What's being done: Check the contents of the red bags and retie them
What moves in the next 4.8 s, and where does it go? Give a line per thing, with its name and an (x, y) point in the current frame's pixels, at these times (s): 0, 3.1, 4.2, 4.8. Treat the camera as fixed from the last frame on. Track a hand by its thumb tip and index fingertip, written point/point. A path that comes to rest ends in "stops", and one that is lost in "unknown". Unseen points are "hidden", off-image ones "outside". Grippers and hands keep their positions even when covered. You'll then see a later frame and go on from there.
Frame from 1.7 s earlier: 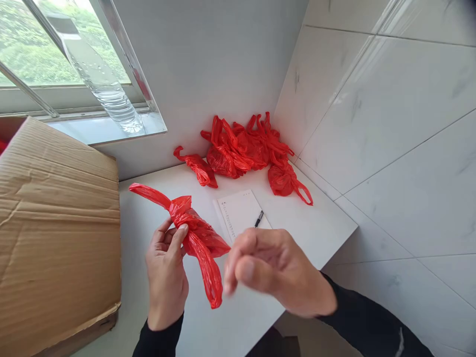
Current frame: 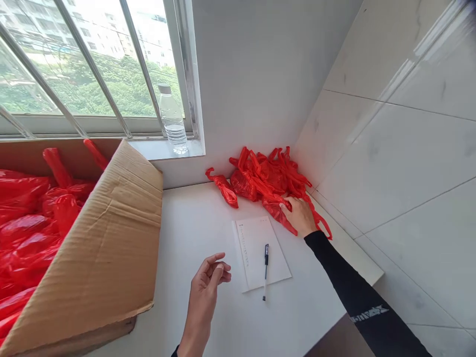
small knotted red plastic bag: (226, 189) (192, 274) (200, 288) (198, 276)
red plastic bag with candy packets: hidden (209, 287) (219, 313) (216, 329)
left hand: (224, 259)/(227, 254) (193, 285)/(193, 276) (193, 297)/(196, 279) (213, 306)/(209, 283)

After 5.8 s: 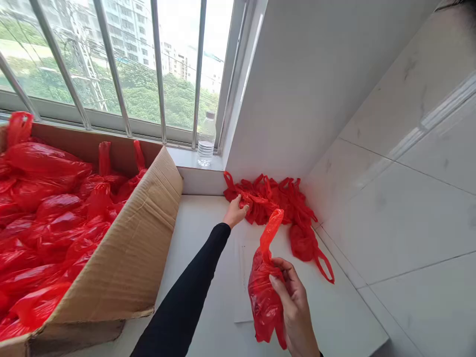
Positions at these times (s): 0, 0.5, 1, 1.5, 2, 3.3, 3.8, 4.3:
small knotted red plastic bag: (238, 196) (245, 215) stops
red plastic bag with candy packets: (266, 293) (236, 348) outside outside outside outside outside outside
left hand: (250, 196)/(247, 191) (221, 334)/(227, 345) outside outside outside outside outside outside
right hand: (275, 275)/(271, 263) (260, 321)/(255, 324) outside outside outside outside outside outside

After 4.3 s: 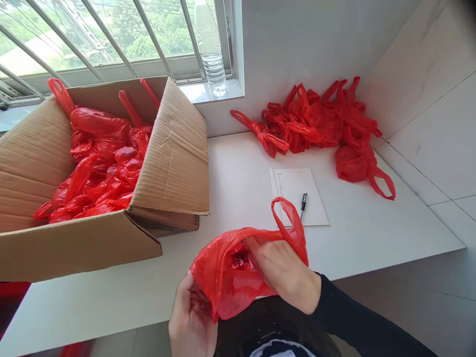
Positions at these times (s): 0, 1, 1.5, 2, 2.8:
red plastic bag with candy packets: (239, 268) (245, 271) (249, 266) (243, 272) (245, 267)
left hand: (194, 270)/(204, 280) (205, 271)/(216, 281) (203, 274)/(207, 269) (207, 279)/(211, 275) (212, 270)/(220, 283)

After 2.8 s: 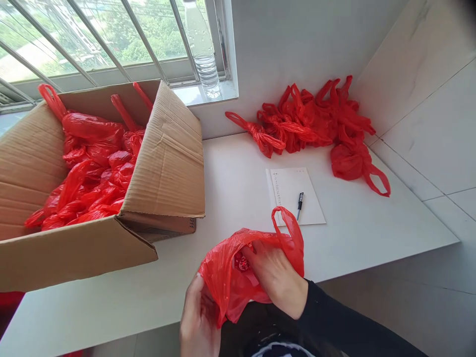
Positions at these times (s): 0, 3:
left hand: (207, 274)/(216, 287) (207, 264)/(214, 253)

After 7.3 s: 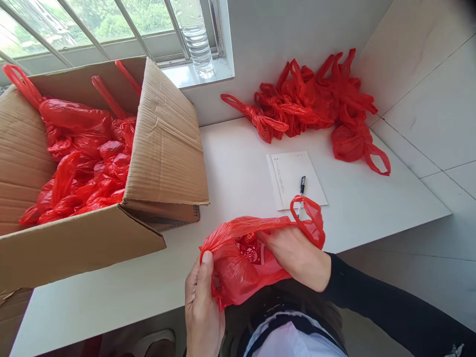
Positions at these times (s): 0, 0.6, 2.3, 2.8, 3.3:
red plastic bag with candy packets: (249, 256) (252, 258) (277, 248) (265, 240) (278, 253)

